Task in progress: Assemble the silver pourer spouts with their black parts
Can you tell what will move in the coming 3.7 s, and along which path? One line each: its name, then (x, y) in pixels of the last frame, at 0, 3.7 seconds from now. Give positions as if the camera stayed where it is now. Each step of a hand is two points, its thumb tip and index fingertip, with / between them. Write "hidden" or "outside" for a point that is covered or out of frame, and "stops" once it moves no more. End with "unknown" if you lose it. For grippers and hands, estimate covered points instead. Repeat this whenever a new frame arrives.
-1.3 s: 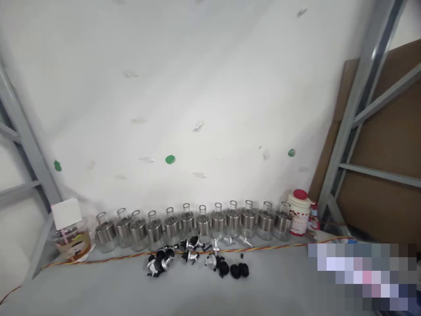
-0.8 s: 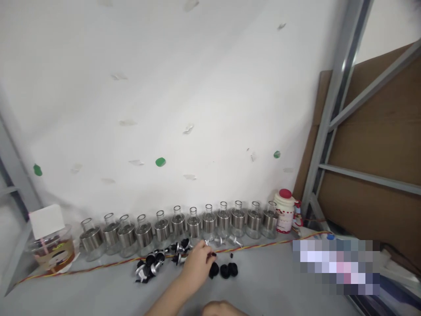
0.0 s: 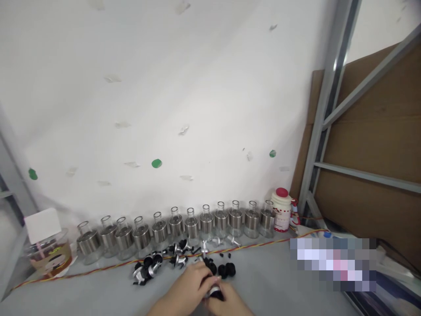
silver pourer spout: (213, 291) (195, 275)
round black cap: (218, 297) (243, 259)
left hand: (217, 277)/(218, 286) (191, 274)/(191, 282)
right hand: (207, 301)/(200, 291) (239, 248)/(243, 252)

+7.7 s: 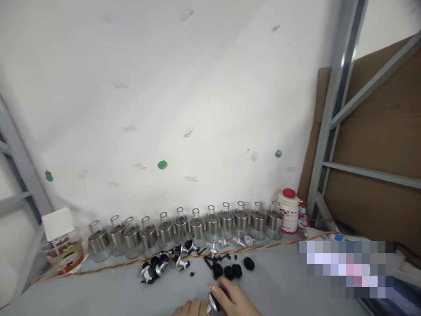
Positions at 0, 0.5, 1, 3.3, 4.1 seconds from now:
silver pourer spout: (211, 305) (211, 306) (198, 294) (231, 265) (268, 241)
round black cap: (216, 301) (215, 302) (211, 280) hidden (229, 293)
right hand: (212, 284)/(220, 298) (213, 287)/(218, 299) (219, 286)/(211, 274) (230, 274)/(225, 262) (258, 235)/(259, 247)

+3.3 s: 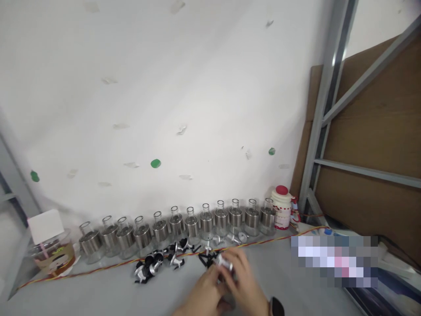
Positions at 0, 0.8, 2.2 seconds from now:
silver pourer spout: (224, 262) (261, 238) hidden
round black cap: hidden (223, 289) (195, 258)
right hand: (223, 271)/(218, 260) (251, 232)/(252, 244) (241, 244)/(235, 240)

